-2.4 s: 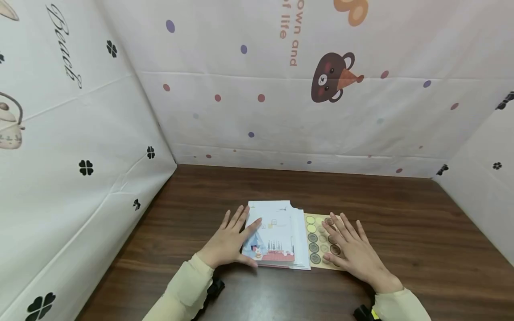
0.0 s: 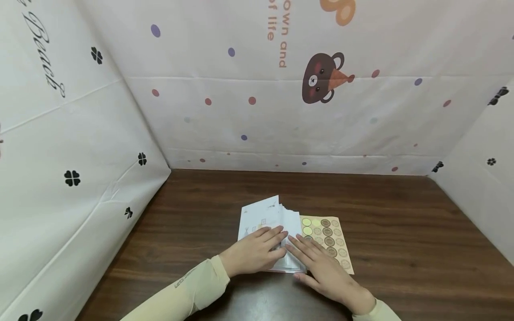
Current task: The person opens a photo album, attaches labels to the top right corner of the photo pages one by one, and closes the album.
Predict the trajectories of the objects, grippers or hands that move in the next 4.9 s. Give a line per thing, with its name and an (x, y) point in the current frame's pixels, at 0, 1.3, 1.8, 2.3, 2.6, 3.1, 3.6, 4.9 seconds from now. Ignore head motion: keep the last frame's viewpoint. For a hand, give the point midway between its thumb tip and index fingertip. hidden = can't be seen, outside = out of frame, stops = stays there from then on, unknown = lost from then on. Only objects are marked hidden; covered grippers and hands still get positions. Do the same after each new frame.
white photo album: (271, 236) (271, 238) (269, 239) (260, 238) (256, 239) (250, 240) (246, 239) (246, 242)
left hand: (282, 256) (271, 249) (251, 252) (227, 253) (218, 249) (207, 252) (204, 260) (220, 271)
right hand: (291, 262) (286, 266) (283, 270) stops

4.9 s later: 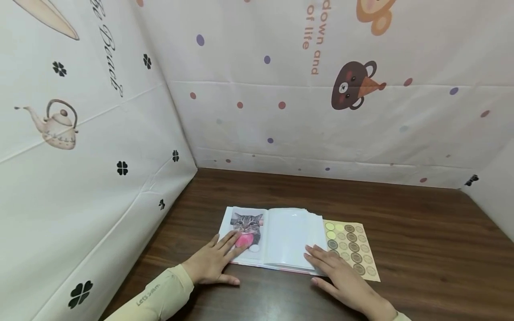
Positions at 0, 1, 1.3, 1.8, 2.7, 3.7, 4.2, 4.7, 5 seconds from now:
yellow sticker sheet: (349, 250) (349, 250) (349, 250) (349, 250) (350, 251) (356, 251) (356, 271) (353, 286) (351, 286)
left hand: (245, 265) (307, 266) (313, 272) unknown
right hand: (309, 271) (312, 271) (318, 265) (344, 249) (355, 242) (365, 243) (362, 258) (357, 276) (355, 276)

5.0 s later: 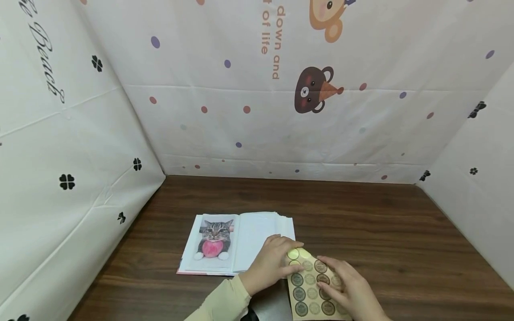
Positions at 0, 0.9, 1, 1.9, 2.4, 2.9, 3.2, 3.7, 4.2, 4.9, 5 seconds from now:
round tan sticker: hidden hidden hidden hidden hidden hidden hidden hidden (307, 265) (301, 262) (298, 260)
right hand: (321, 274) (320, 269) (317, 267) (316, 271) (315, 272) (315, 273) (314, 273) (313, 273) (315, 272) (325, 264) (325, 264)

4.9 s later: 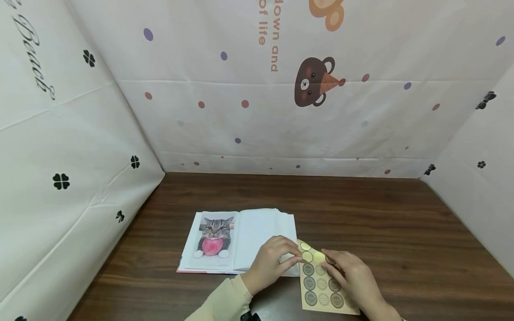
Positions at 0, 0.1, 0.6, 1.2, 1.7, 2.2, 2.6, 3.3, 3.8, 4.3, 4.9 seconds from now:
round tan sticker: (302, 260) (299, 259) (287, 253) (282, 254) (283, 256) (287, 258) (290, 261) (294, 260) (295, 259) (293, 257) (260, 232)
left hand: (305, 262) (300, 259) (288, 254) (284, 256) (285, 258) (289, 259) (292, 263) (289, 258) (265, 269) (262, 270) unknown
right hand: (327, 262) (327, 262) (325, 264) (324, 266) (329, 253) (298, 263) (296, 266) (300, 264) (302, 262) (301, 259) (268, 233)

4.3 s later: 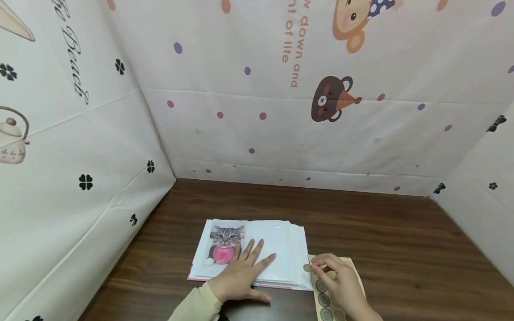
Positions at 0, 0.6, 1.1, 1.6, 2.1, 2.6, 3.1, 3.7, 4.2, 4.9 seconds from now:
round tan sticker: (308, 267) (277, 241) (257, 221) (243, 225) stops
right hand: (315, 270) (284, 243) (262, 223) (248, 226) (249, 227) (247, 228) (247, 228) (252, 216) (291, 244) (294, 271)

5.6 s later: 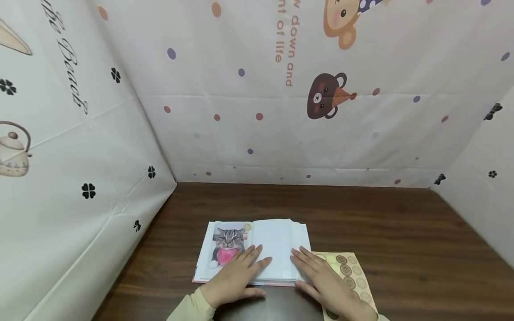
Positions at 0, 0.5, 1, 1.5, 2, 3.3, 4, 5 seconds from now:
left hand: (271, 279) (273, 271) (276, 268) (281, 266) (283, 270) (263, 261) (246, 257) (228, 269)

